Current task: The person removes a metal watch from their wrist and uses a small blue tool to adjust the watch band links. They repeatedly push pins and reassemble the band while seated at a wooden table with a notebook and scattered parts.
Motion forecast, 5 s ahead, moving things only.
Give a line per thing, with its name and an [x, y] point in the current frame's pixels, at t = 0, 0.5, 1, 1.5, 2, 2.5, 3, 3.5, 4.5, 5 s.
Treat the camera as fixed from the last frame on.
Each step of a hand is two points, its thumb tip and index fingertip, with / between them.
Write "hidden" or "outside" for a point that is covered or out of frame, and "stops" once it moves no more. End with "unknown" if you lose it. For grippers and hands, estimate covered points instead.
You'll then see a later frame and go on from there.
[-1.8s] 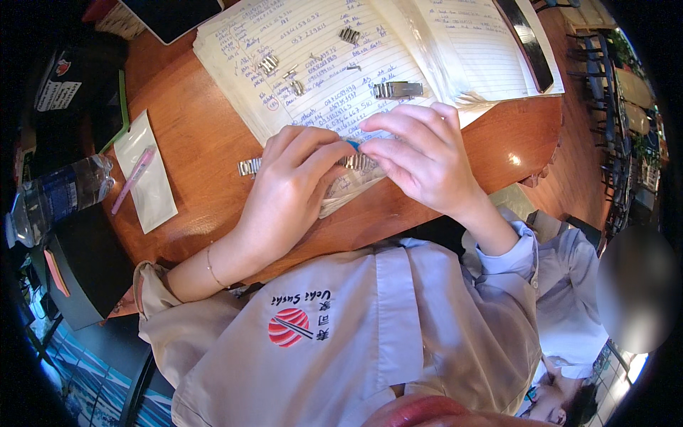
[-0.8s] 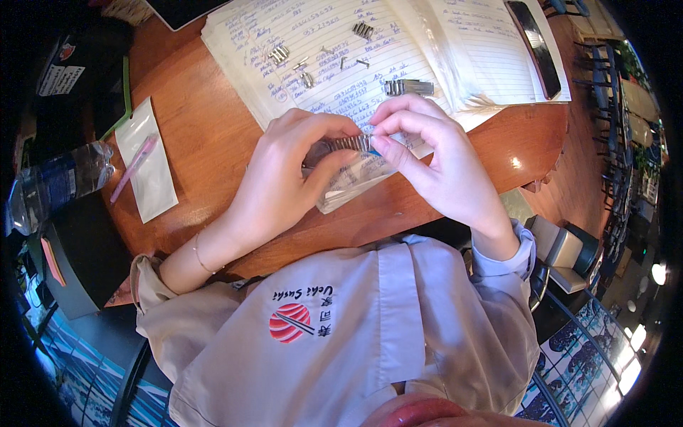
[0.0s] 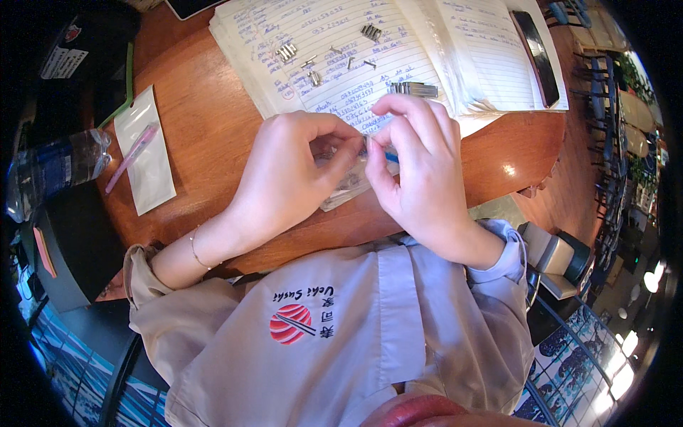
metal watch with link band: [333, 149] [332, 148] [334, 149] [328, 147] [329, 149] [332, 152] [336, 162] [339, 165] [332, 152] [339, 153]
left hand: [352, 145]/[351, 139] [349, 142]/[348, 140] [351, 142]/[350, 141] [354, 143]/[352, 141] [354, 141]/[350, 140] [353, 143]/[346, 141] [356, 138]/[356, 143] [359, 140]/[360, 146] [352, 139]/[357, 135] [358, 150]/[356, 157]
right hand: [374, 149]/[380, 141] [376, 138]/[382, 137] [377, 136]/[382, 130] [378, 135]/[385, 132] [378, 131]/[384, 132] [375, 138]/[385, 136] [373, 135]/[381, 129] [378, 136]/[388, 136] [374, 145]/[383, 134] [384, 144]/[383, 141]

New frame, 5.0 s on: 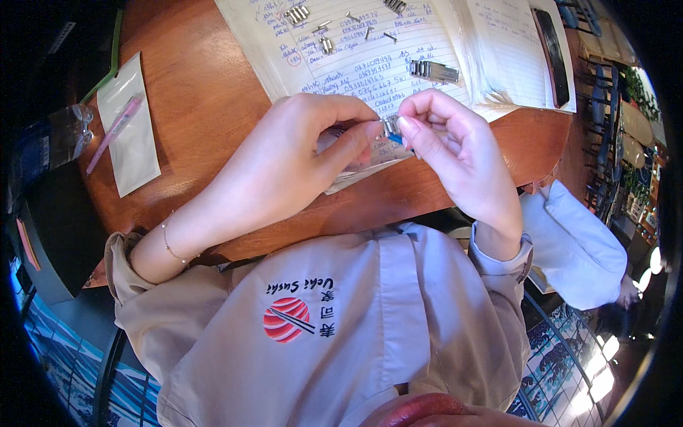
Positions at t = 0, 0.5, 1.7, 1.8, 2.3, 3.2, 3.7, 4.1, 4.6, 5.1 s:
metal watch with link band: [347, 132] [346, 140] [342, 142] [340, 145] [342, 140] [344, 141] [339, 146] [343, 139] [339, 130] [329, 130]
short metal band link piece: [392, 125] [386, 132] [376, 128] [376, 127] [378, 124] [383, 125] [371, 131] [381, 118] [376, 89] [370, 61]
left hand: [370, 131]/[365, 138] [368, 138]/[361, 150] [371, 131]/[368, 153] [368, 135]/[366, 153] [374, 126]/[373, 151] [370, 133]/[369, 143] [367, 132]/[369, 148] [369, 127]/[370, 136] [366, 121]/[365, 126] [362, 120]/[363, 137]
right hand: [398, 126]/[395, 122] [392, 126]/[396, 134] [385, 116]/[392, 125] [382, 117]/[389, 126] [383, 114]/[393, 119] [388, 117]/[385, 118] [376, 126]/[382, 118] [386, 110]/[385, 108] [408, 86]/[407, 78] [429, 83]/[440, 54]

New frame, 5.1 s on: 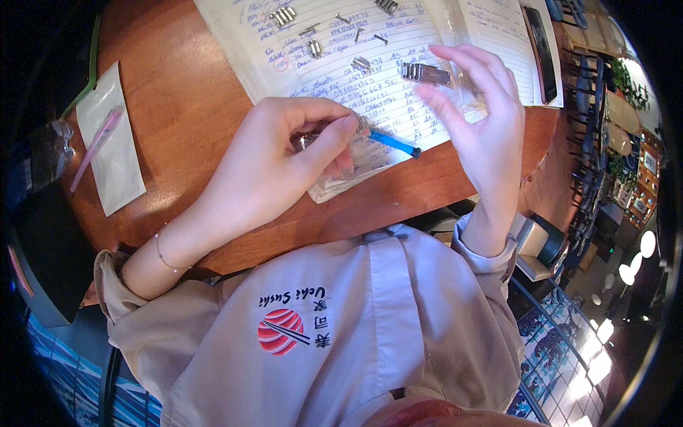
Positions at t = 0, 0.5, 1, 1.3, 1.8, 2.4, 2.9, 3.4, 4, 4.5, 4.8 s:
metal watch with link band: [318, 136] [314, 135] [322, 139] [321, 140] [326, 138] [326, 139] [329, 134] [329, 136] [327, 149] stops
metal watch clasp: [427, 74] [412, 82] [406, 134] [404, 130] [405, 128] [403, 130] [405, 121] [409, 120] [410, 138] [416, 141] [411, 144]
left hand: [352, 125]/[352, 141] [351, 126]/[353, 142] [351, 133]/[351, 138] [352, 134]/[352, 142] [356, 147]/[353, 143] [355, 147]/[354, 140] [367, 142]/[359, 149] [366, 143]/[362, 147] [360, 149]/[350, 141] [367, 153]/[358, 151] [367, 151]/[357, 155]
right hand: [420, 84]/[431, 54] [410, 94]/[417, 80] [385, 130]/[380, 117] [386, 127]/[381, 117] [383, 127]/[381, 120] [380, 129]/[381, 123] [387, 116]/[367, 109] [385, 127]/[371, 116] [382, 139]/[384, 126] [387, 141]/[394, 129] [386, 141]/[392, 134]

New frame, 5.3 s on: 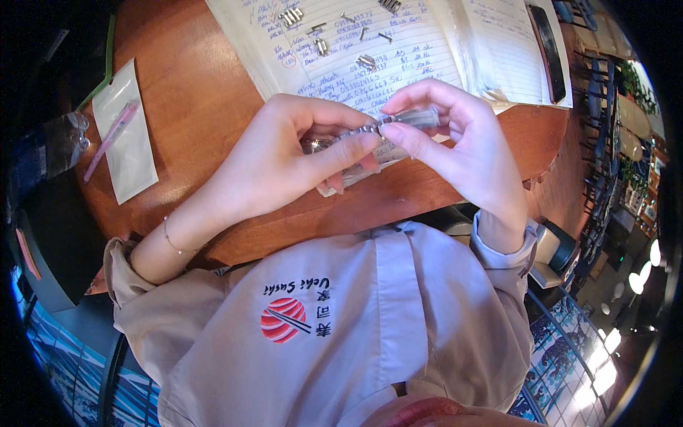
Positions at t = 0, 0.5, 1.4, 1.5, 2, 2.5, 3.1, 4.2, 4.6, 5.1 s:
metal watch clasp: [414, 120] [404, 110] [401, 123] [402, 123] [405, 126] [396, 142] [391, 142] [392, 139] [393, 138] [400, 129]
small metal pin: [385, 36] [385, 36] [380, 43] [381, 43] [379, 78] [374, 125] [366, 121] [359, 116] hidden hidden
left hand: [374, 141]/[376, 145] [369, 133]/[370, 137] [366, 145]/[365, 145] [366, 145]/[365, 146] [367, 148]/[366, 145] [366, 158]/[367, 145] [366, 153]/[362, 148] [371, 145]/[347, 112] [372, 145]/[353, 107] [372, 140]/[352, 108]
right hand: [389, 133]/[385, 118] [382, 127]/[379, 110] [383, 52]/[393, 42] [384, 53]/[392, 40] [394, 65]/[393, 58] [389, 121]/[373, 106] [381, 121]/[379, 106] [375, 122]/[363, 113] [375, 116]/[360, 111] [405, 91]/[394, 90]

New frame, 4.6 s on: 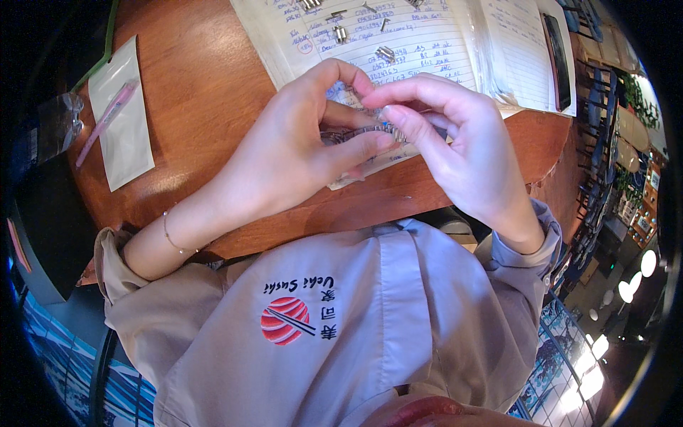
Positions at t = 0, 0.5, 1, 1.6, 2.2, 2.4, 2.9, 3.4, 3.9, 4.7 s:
metal watch with link band: [348, 135] [355, 131] [351, 155] [355, 175] [377, 187] [375, 186] [376, 184] [369, 186] [358, 170] [363, 166]
metal watch clasp: [406, 133] [414, 125] [401, 143] [405, 160] hidden hidden hidden hidden [414, 158] [429, 159]
small metal pin: hidden hidden hidden [395, 151] [405, 169] [404, 166] hidden hidden hidden hidden
left hand: [385, 139]/[366, 99] [386, 135]/[366, 100] [385, 162]/[382, 156] [385, 179]/[382, 174] [381, 190]/[385, 171] [379, 190]/[384, 171] [382, 187]/[388, 166] [379, 186]/[385, 167] [391, 170]/[387, 160] [404, 171]/[400, 166]
right hand: [389, 110]/[374, 104] [421, 87]/[410, 85] [408, 111]/[392, 99] [408, 141]/[398, 136] [416, 166]/[412, 153] [417, 166]/[410, 151] [426, 151]/[421, 146] [432, 152]/[429, 150] [425, 160]/[410, 140] [418, 171]/[412, 144]

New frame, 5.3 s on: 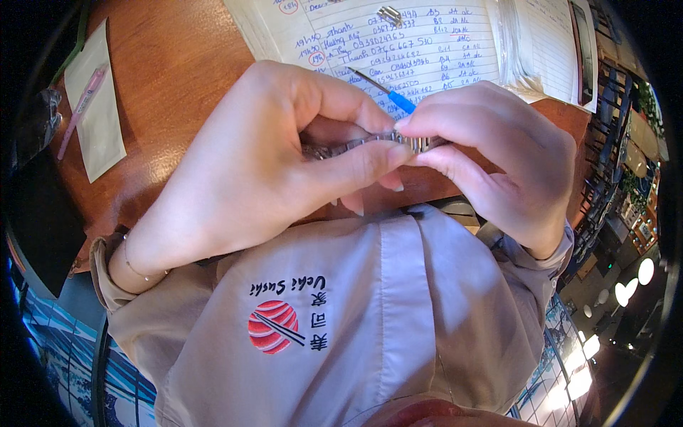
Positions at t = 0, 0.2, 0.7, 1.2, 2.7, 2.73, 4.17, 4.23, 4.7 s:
metal watch with link band: [354, 146] [356, 141] [353, 146] [350, 135] [362, 57] [361, 58] [368, 64] stops
metal watch clasp: [438, 142] [437, 135] [436, 142] [436, 136] [425, 64] [424, 64] hidden hidden hidden
left hand: [403, 156]/[396, 147] [404, 153]/[393, 149] [403, 152]/[378, 96] [406, 149]/[371, 91] [354, 66]/[362, 45] [353, 65]/[361, 44] [368, 67]/[378, 51] [369, 65]/[379, 50] [364, 65]/[373, 49]
right hand: [425, 153]/[415, 125] [422, 153]/[411, 117] [422, 150]/[410, 120] [420, 143]/[405, 114] [398, 67]/[406, 48] [394, 66]/[406, 48] [404, 59]/[406, 57] [403, 58]/[405, 55] [399, 50]/[403, 46]

